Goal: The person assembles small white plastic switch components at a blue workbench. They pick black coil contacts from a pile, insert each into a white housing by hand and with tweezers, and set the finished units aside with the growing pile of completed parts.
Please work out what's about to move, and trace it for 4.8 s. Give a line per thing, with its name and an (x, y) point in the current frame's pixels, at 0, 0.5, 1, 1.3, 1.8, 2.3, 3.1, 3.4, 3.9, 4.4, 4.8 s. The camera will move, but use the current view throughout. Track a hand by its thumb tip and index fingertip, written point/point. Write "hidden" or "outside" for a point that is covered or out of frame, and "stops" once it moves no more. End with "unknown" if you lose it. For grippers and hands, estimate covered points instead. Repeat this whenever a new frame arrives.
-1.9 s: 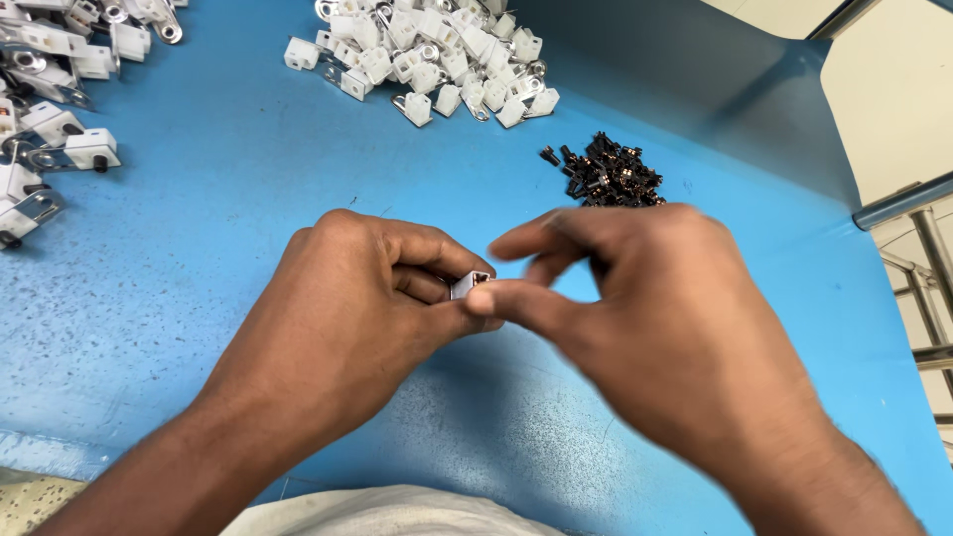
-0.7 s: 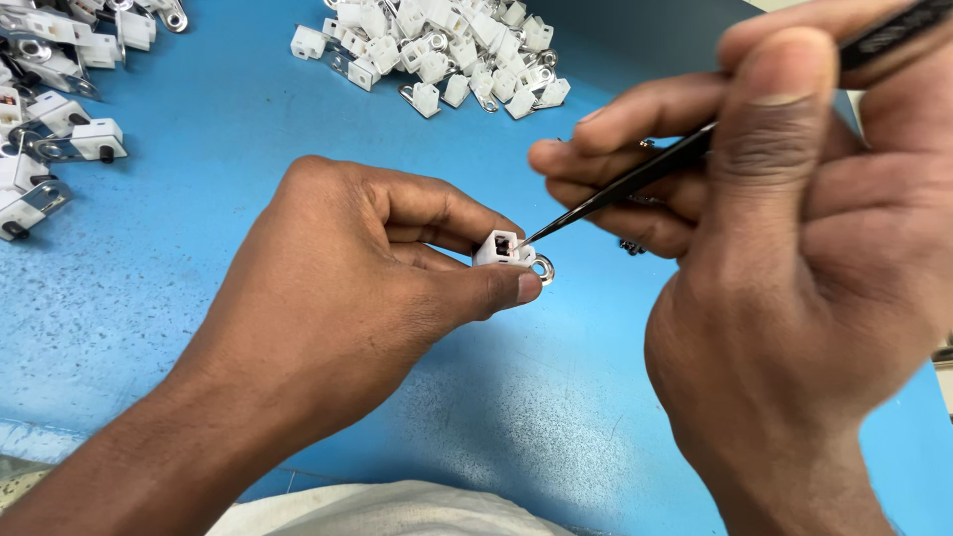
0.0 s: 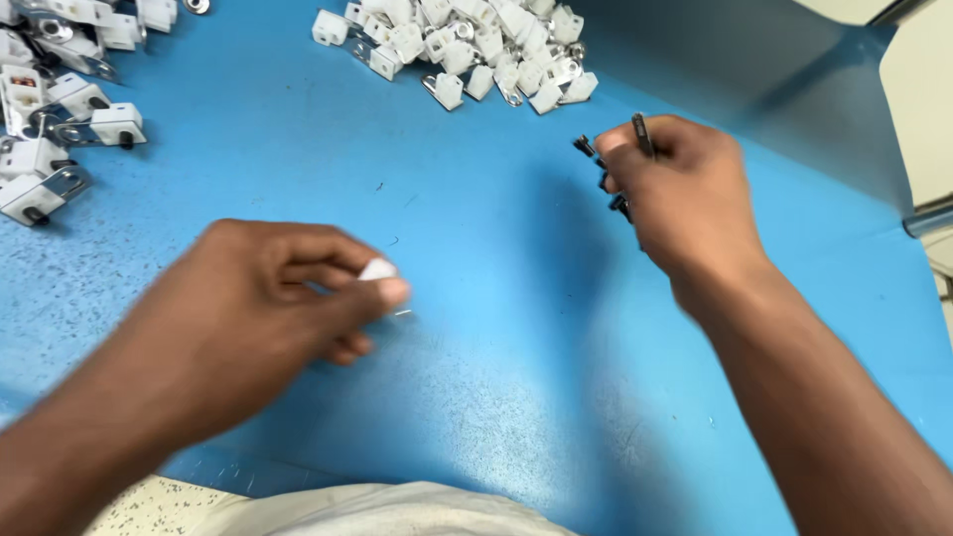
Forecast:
black tweezers: (643, 137) (587, 140) (631, 236) (714, 250) (708, 267) (716, 234) (834, 75) (840, 65) (740, 194) (655, 266) (640, 106)
white switch housing with metal tab: (378, 274) (310, 283) (310, 283) (310, 283) (310, 283) (310, 283) (310, 283) (310, 283) (310, 283) (310, 283) (208, 248)
white switch housing with metal tab: hidden (330, 23) (334, 97) (495, 256) (520, 245) (528, 248) (531, 254) (540, 245) (385, 247) (251, 226) (169, 211)
black coil contact: (361, 279) (280, 290) (280, 290) hidden hidden hidden hidden hidden hidden hidden hidden
black coil contact: hidden hidden (539, 229) (570, 209) (540, 225) (525, 240) (537, 250) (545, 241) hidden hidden hidden
left hand: (405, 300)/(379, 307) (343, 58)/(326, 10) (312, 73)/(306, 87) (517, 277)/(514, 260) (555, 278)/(549, 280) (550, 283)/(539, 269) (567, 284)/(547, 285) (570, 280)/(554, 283) (434, 248)/(421, 259) (332, 259)/(295, 225) (239, 255)/(236, 239)
right hand: (617, 140)/(611, 156) (563, 172)/(564, 174) (545, 250)/(556, 238) (599, 219)/(585, 193) (565, 257)/(565, 214) (725, 184)/(689, 201) (777, 25)/(768, 25) (777, 81)/(770, 56) (781, 146)/(747, 152) (634, 270)/(615, 267) (614, 128)/(628, 135)

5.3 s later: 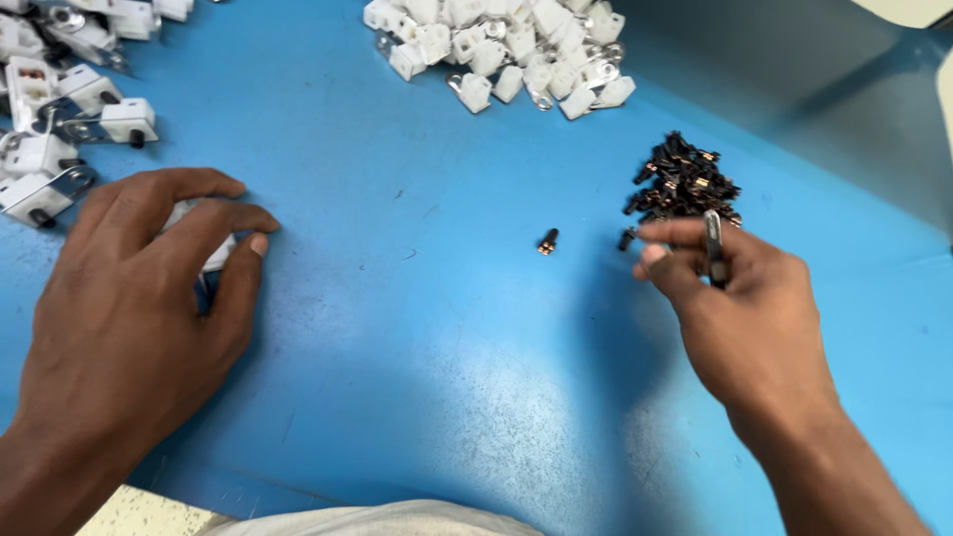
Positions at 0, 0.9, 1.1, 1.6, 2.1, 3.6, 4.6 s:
black tweezers: (716, 256) (572, 264) (564, 265) (717, 268) (655, 374) (861, 231) (771, 199)
white switch housing with metal tab: hidden (478, 126) (474, 196) (541, 251) (516, 264) (533, 266) (494, 289)
black coil contact: (548, 241) (530, 275) (529, 274) (570, 230) (533, 256) (548, 267) hidden
left hand: (243, 248)/(247, 229) (485, 162)/(474, 126) (491, 219)/(474, 190) (571, 295)/(559, 264) (565, 307)/(540, 264) (552, 314)/(528, 293) (523, 324)/(504, 303)
right hand: (634, 244)/(631, 232) (535, 294)/(539, 270) (526, 290)/(537, 274) (590, 242)/(591, 216) (614, 319)/(593, 312) outside/(826, 186) (729, 183)/(676, 188)

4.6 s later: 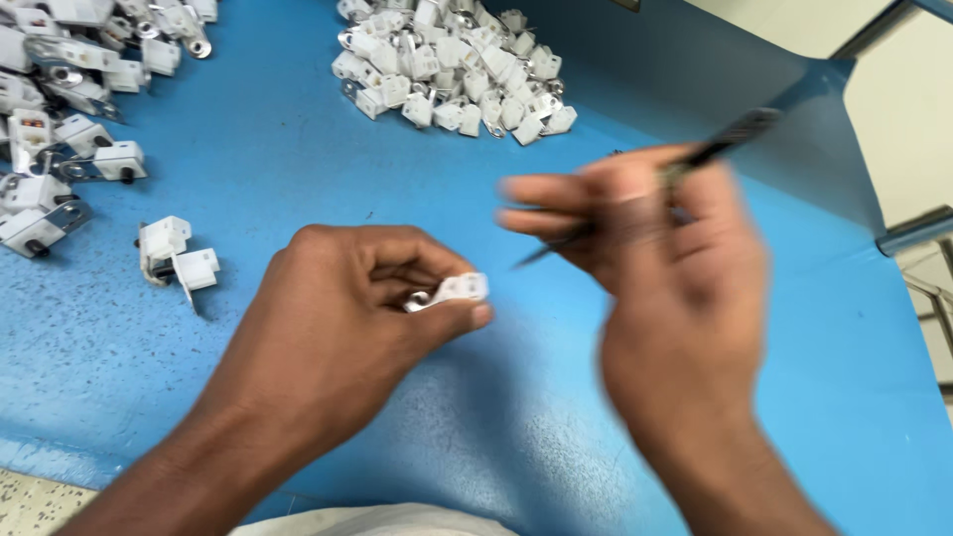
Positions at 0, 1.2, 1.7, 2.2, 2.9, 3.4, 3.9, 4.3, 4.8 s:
black tweezers: (663, 179) (561, 288) (564, 304) (547, 317) (650, 248) (697, 257) (696, 136) (617, 195) (596, 210)
white switch housing with metal tab: (462, 289) (326, 328) stops
white switch housing with metal tab: hidden (445, 119) (436, 219) (467, 250) (512, 264) (511, 273) (524, 266) (508, 283) (312, 243)
black coil contact: hidden (534, 287) (531, 304) (522, 316) (535, 247) (507, 268) (527, 261) hidden hidden
left hand: (487, 313)/(471, 299) (449, 120)/(428, 126) (444, 237)/(431, 222) (477, 272)/(463, 263) (543, 284)/(523, 288) (525, 303)/(521, 284) (537, 293)/(510, 288) (530, 306)/(516, 290) (324, 273)/(292, 255)
right hand: (628, 168)/(594, 178) (522, 306)/(532, 291) (518, 324)/(534, 303) (501, 337)/(519, 314) (533, 267)/(544, 246) (687, 224)/(655, 237) (654, 133)/(648, 117) (585, 197)/(582, 189) (580, 233)/(605, 216)

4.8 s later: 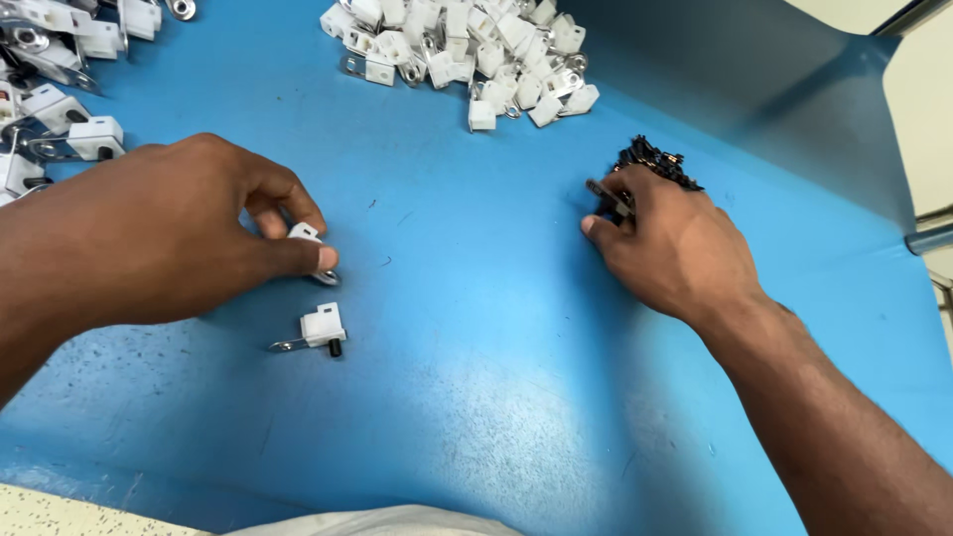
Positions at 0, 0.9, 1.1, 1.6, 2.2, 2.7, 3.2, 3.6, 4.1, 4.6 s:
black tweezers: (614, 201) (764, 310) (761, 311) (908, 289) (782, 305) (686, 347) (865, 256) (855, 254) (801, 257) (728, 333)
white switch housing with metal tab: (481, 115) (481, 115) (481, 115) (481, 115) (481, 115) (470, 107) (571, 229) (596, 261) (578, 281) (581, 298)
black coil contact: hidden (602, 211) (607, 211) (627, 214) (623, 290) (614, 342) (659, 209) (638, 215) (614, 247) (574, 281)
tiny copper contact clip: hidden (704, 309) (701, 312) (682, 228) hidden hidden hidden hidden hidden hidden
left hand: (321, 266)/(287, 244) (584, 269)/(576, 271) (561, 273)/(569, 259) (589, 218)/(628, 230) (607, 298)/(599, 314) (484, 139)/(471, 90) (591, 257)/(566, 161) (654, 261)/(622, 183) (636, 295)/(621, 203) (620, 353)/(585, 229)
right hand: (595, 226)/(622, 207) (707, 319)/(732, 332) (701, 319)/(722, 321) (698, 258)/(717, 226) (645, 316)/(651, 291) (622, 368)/(634, 365) (666, 250)/(679, 231) (625, 246)/(646, 231) (599, 277)/(621, 255) (725, 272)/(684, 287)

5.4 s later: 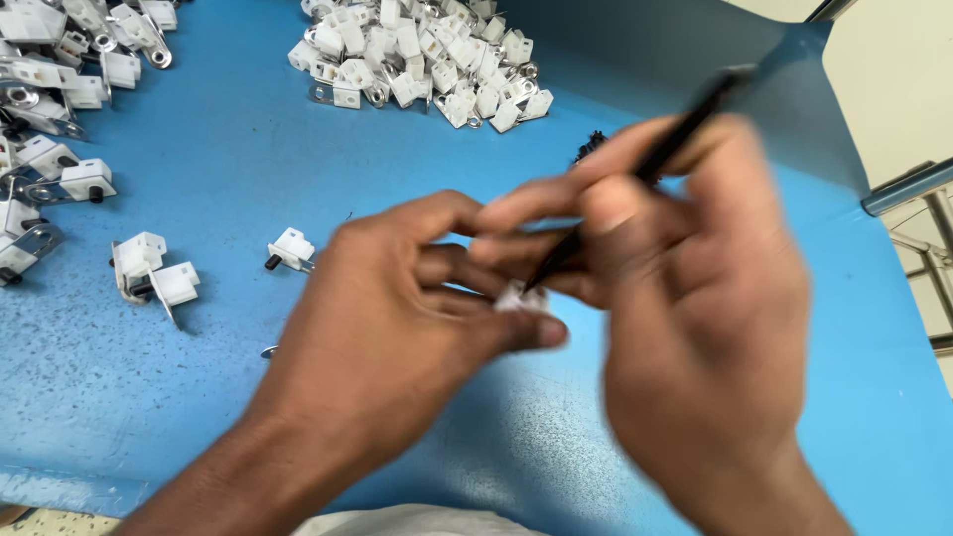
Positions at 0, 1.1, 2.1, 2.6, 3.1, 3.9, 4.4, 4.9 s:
black tweezers: (640, 176) (563, 238) (677, 255) (736, 127) (791, 120) (667, 196) (690, 257) (620, 223)
white switch housing with metal tab: (521, 299) (329, 279) stops
white switch housing with metal tab: hidden hidden (526, 275) (528, 270) (529, 267) (516, 292) (342, 222) (279, 267)
black coil contact: hidden (506, 261) (544, 261) (539, 263) (551, 263) (392, 245) (353, 240) (332, 254)
left hand: (566, 319)/(536, 265) (431, 76)/(392, 73) (548, 291)/(531, 267) (534, 297)/(523, 275) (537, 294)/(511, 271) (535, 319)/(515, 294) (337, 229)/(310, 218) (331, 281)/(294, 292)
right hand: (636, 173)/(628, 158) (508, 285)/(526, 259) (571, 282)/(577, 227) (800, 78)/(754, 81) (742, 108)/(706, 100) (618, 189)/(633, 175) (710, 217)/(681, 219) (600, 242)/(609, 231)

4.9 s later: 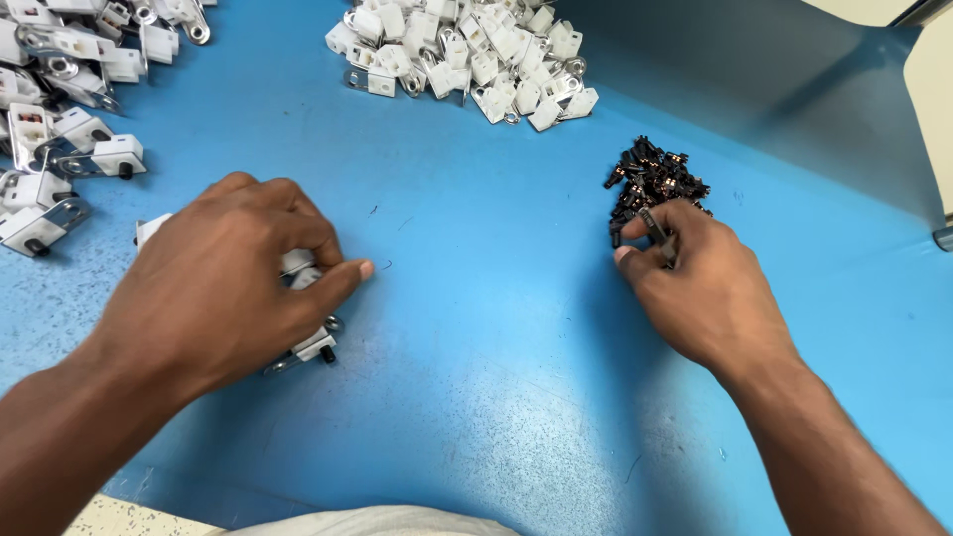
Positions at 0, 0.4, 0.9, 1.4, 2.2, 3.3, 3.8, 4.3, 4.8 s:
black tweezers: (660, 238) (655, 210) (612, 212) (658, 344) (863, 310) (889, 170) (877, 244) (623, 200) (596, 258)
white switch housing with metal tab: hidden hidden hidden (469, 28) (560, 285) (593, 278) (591, 273) (463, 318) (440, 332)
black coil contact: (353, 249) (333, 261) (304, 278) stops
black coil contact: (616, 237) (597, 213) (577, 226) (575, 325) (638, 262) (594, 272) (520, 307) (466, 332) (425, 351)
left hand: (350, 276)/(312, 283) (376, 248)/(346, 248) (413, 167)/(407, 151) (484, 57)/(455, 33) (584, 330)/(564, 306) (609, 324)/(596, 301) (626, 311)/(614, 285) (485, 348)/(465, 344) (479, 114)/(456, 75)
right hand: (635, 258)/(646, 246) (625, 230)/(631, 213) (579, 236)/(587, 224) (573, 344)/(580, 329) (677, 281)/(688, 247) outside/(868, 96) (767, 199)/(733, 192) (603, 225)/(620, 222) (567, 288)/(575, 272)

